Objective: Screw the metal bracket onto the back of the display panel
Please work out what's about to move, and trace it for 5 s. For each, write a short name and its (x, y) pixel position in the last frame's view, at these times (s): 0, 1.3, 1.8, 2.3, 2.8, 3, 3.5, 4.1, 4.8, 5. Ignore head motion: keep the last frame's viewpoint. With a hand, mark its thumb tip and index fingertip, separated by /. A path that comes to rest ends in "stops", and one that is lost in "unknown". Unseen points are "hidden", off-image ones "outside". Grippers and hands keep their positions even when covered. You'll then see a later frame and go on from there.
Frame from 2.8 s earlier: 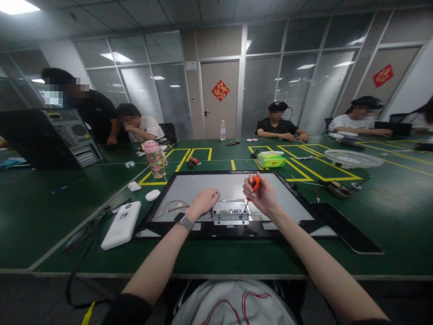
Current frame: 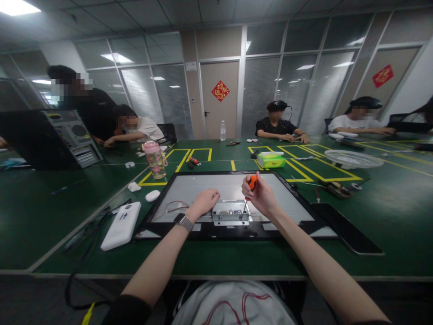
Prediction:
right hand: (255, 172)/(249, 182) (254, 173)/(254, 185) (255, 176)/(253, 183) (248, 177)/(242, 175) (250, 182)/(242, 173) (245, 184)/(242, 175) (250, 182)/(243, 175) (244, 182)/(244, 178) (248, 178)/(246, 176) (249, 177)/(244, 174)

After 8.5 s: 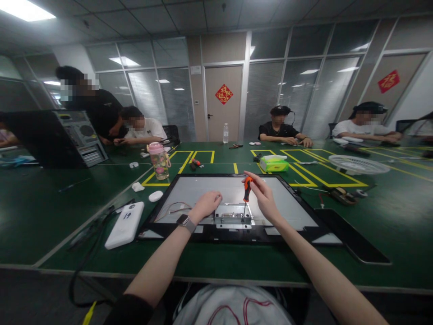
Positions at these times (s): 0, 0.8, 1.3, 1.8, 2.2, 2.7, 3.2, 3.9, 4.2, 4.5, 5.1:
right hand: (250, 183)/(245, 174) (253, 182)/(246, 174) (246, 186)/(243, 175) (250, 185)/(244, 177) (243, 188)/(243, 179) (249, 186)/(242, 179) (241, 191)/(241, 180) (246, 189)/(243, 180) stops

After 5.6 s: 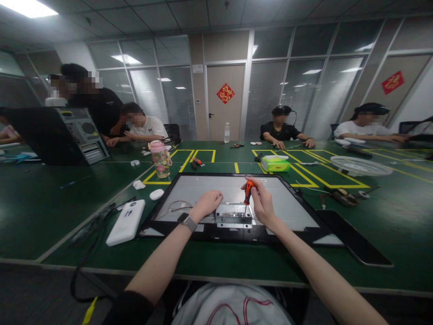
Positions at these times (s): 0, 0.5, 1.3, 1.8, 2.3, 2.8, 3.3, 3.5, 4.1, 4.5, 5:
right hand: (253, 189)/(246, 180) (247, 191)/(244, 180) (246, 191)/(246, 183) (250, 189)/(247, 181) (252, 189)/(248, 181) (247, 187)/(248, 183) (255, 180)/(251, 179) stops

